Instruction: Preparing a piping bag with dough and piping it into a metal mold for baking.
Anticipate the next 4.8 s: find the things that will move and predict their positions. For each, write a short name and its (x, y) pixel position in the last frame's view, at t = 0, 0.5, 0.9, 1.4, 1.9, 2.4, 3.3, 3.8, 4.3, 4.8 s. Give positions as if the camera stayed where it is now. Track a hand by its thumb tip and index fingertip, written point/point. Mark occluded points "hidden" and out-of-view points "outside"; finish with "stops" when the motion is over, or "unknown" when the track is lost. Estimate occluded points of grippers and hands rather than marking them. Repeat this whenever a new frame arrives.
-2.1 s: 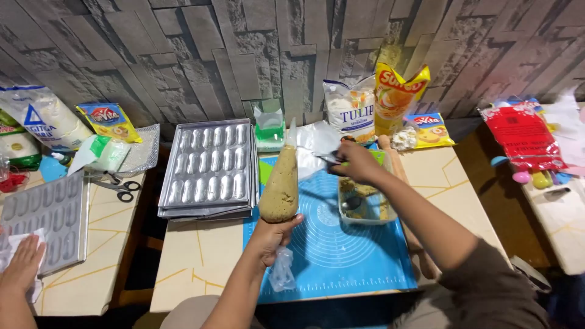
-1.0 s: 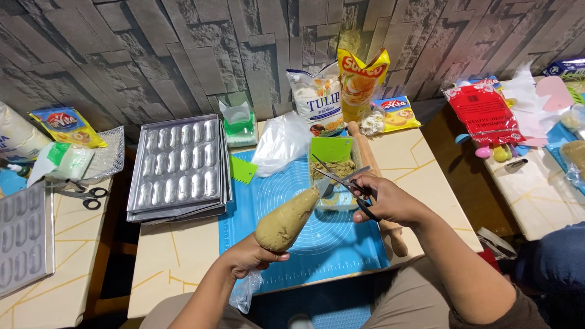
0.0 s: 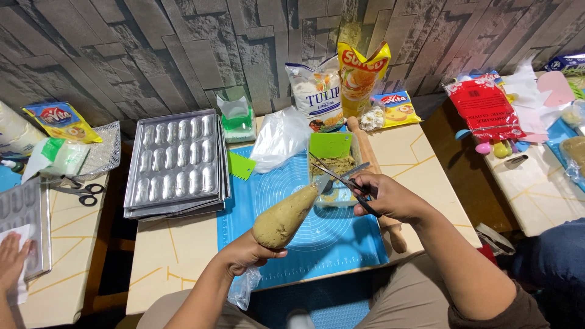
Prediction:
dough-filled piping bag: (284, 218) (282, 219) (281, 219) (265, 203) (240, 193) (240, 194) (252, 202) (254, 206) (300, 217) (309, 236)
black-handled scissors: (347, 184) (345, 183) (344, 183) (335, 174) (299, 228) (289, 195) stops
left hand: (282, 255)/(281, 239) (281, 254)/(280, 237) (280, 255)/(278, 238) (274, 242)/(270, 226) (262, 228)/(257, 221) (263, 227)/(252, 225) (268, 230)/(262, 229) (269, 232)/(264, 231) (318, 250)/(312, 247) (331, 271)/(326, 268)
right hand: (354, 213)/(359, 200) (353, 211)/(358, 201) (351, 207)/(354, 198) (342, 191)/(348, 182) (302, 238)/(317, 248) (284, 225)/(294, 199) (344, 180)/(337, 170) (336, 172)/(333, 162) (292, 212)/(286, 190) (302, 218)/(298, 221)

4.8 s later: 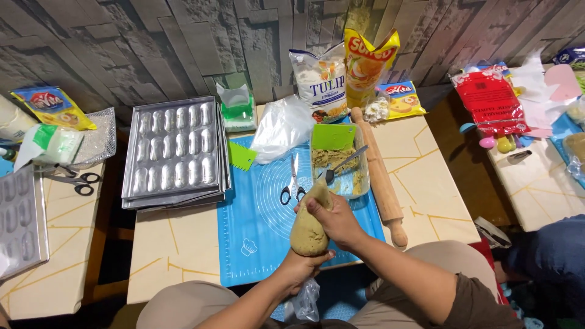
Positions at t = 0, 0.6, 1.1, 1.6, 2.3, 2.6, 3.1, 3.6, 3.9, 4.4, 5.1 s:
dough-filled piping bag: (312, 220) (315, 223) (315, 223) (315, 223) (307, 221) (308, 220) (311, 221) (309, 212) (301, 209) (303, 209) (310, 202)
left hand: (332, 255)/(327, 251) (335, 260)/(329, 259) (336, 260)/(330, 258) (335, 259)/(330, 258) (331, 258)/(326, 255) (330, 256)/(323, 255) (332, 257)/(326, 255) (328, 247)/(322, 250) (324, 248)/(324, 249) (326, 248)/(321, 247) (327, 230)/(322, 223)
right hand: (306, 204)/(300, 205) (313, 195)/(304, 201) (324, 184)/(305, 193) (324, 180)/(300, 187) (296, 217)/(298, 217) (301, 206)/(297, 214) (313, 194)/(300, 207) (304, 224)/(293, 190) (294, 232)/(293, 212) (295, 213)/(297, 211) (293, 212)/(298, 202)

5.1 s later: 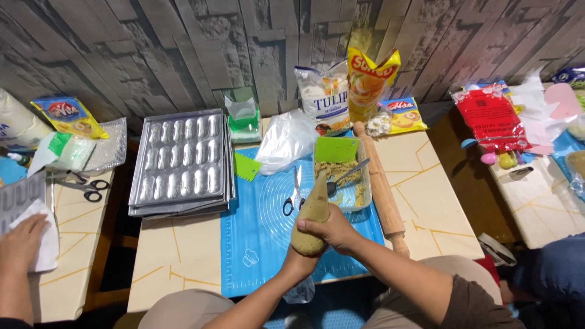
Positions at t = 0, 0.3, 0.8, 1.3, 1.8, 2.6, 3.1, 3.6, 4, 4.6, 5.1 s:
dough-filled piping bag: (313, 218) (312, 214) (315, 218) (320, 225) (301, 202) (267, 206) (265, 206) (267, 209) (261, 205) (267, 209) (270, 210)
left hand: (329, 245)/(325, 239) (326, 238)/(321, 233) (295, 250)/(289, 246) (327, 247)/(318, 245) (336, 252)/(322, 250) (266, 194)/(263, 192) (267, 195)/(264, 189) (262, 200)/(266, 189) (253, 193)/(259, 195) (268, 196)/(264, 197) (275, 205)/(274, 192)
right hand: (296, 227)/(301, 217) (300, 217)/(302, 209) (311, 189)/(303, 198) (303, 207)/(316, 213) (292, 239)/(300, 198) (297, 214)/(299, 198) (294, 223)/(295, 225) (285, 233)/(291, 247) (287, 249)/(271, 223) (301, 205)/(296, 202) (294, 232)/(303, 251)

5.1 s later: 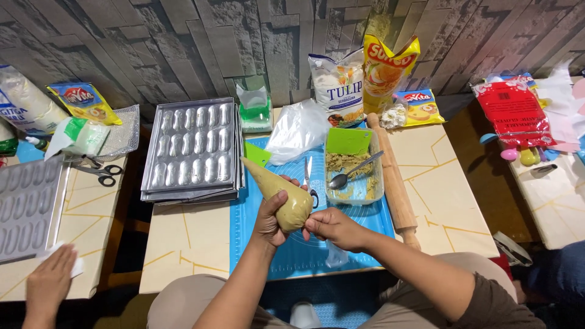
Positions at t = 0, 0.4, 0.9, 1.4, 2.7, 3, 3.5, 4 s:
dough-filled piping bag: (282, 197) (286, 201) (285, 196) (277, 192) (282, 195) (285, 195) (290, 194) (301, 223)
left hand: (287, 193)/(286, 179) (277, 198)/(288, 180) (281, 184)/(289, 186) (282, 181)/(279, 178) (287, 197)/(274, 175) (286, 194)/(279, 173) (298, 195)/(283, 179) (305, 236)/(313, 206)
right hand: (305, 220)/(314, 240) (309, 219)/(308, 244) (316, 208)/(297, 201) (311, 204)/(309, 204) (309, 213)/(312, 233) (314, 207)/(317, 226) (305, 220)/(313, 235) (326, 248)/(317, 236)

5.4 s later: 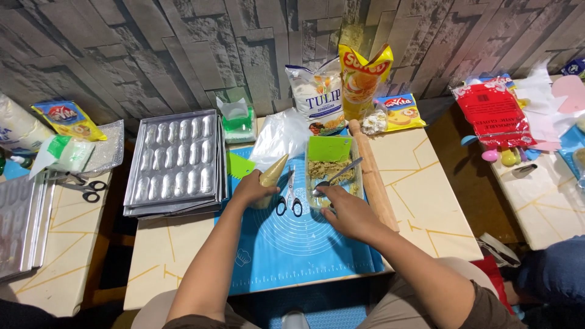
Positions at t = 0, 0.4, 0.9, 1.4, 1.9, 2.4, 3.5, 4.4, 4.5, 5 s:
clear plastic dough container with spoon and scraper: (334, 172) (334, 172) (334, 172) (334, 172) (332, 175) (361, 165) (413, 169) stops
metal mold tray with oblong cavities: (173, 159) (173, 159) (173, 159) (173, 159) (172, 160) (171, 161) (169, 147) (330, 222) (330, 226) (322, 225)
left hand: (279, 191)/(263, 181) (284, 189)/(270, 178) (278, 171)/(267, 160) (131, 182)/(118, 183) (119, 203)/(126, 201) (119, 205)/(125, 204) (108, 190)/(115, 183) (272, 263)/(276, 260) (275, 266)/(279, 262) (269, 249)/(261, 239)
right hand: (326, 207)/(321, 187) (327, 212)/(321, 196) (333, 209)/(329, 195) (383, 170)/(379, 170) (360, 178)/(363, 179) (398, 164)/(397, 165) (444, 163)/(444, 163) (428, 159)/(430, 153) (421, 161)/(422, 154) (378, 185)/(375, 176)

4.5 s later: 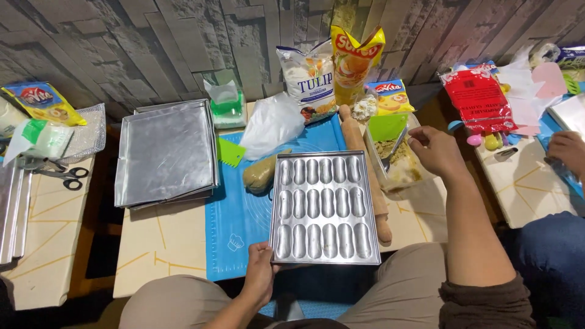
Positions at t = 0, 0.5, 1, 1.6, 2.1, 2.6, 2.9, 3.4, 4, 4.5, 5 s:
dough-filled piping bag: (261, 173) (261, 173) (260, 172) (248, 169) (251, 164) (247, 170) (246, 168) (234, 199) (228, 200) stops
metal mold tray with oblong cavities: (324, 208) (316, 208) (316, 209) (311, 207) (307, 207) (307, 208) (309, 206) (304, 192) (307, 188) stops
left hand: (269, 249)/(273, 246) (262, 233)/(254, 224) (270, 182)/(260, 164) (252, 181)/(235, 174) (262, 177)/(242, 161) (250, 182)/(234, 173) (255, 177)/(237, 169) (243, 207)/(224, 201) (276, 204)/(262, 188) (274, 201)/(261, 185) (216, 99)/(207, 73)
right hand: (413, 143)/(414, 137) (372, 167)/(368, 158) (361, 169)/(359, 160) (358, 170)/(355, 162) (345, 183)/(344, 176) (343, 178)/(343, 175) (344, 175)/(344, 170) (342, 165)/(343, 155) (341, 159)/(342, 147) (343, 158)/(343, 142) (357, 158)/(356, 146)

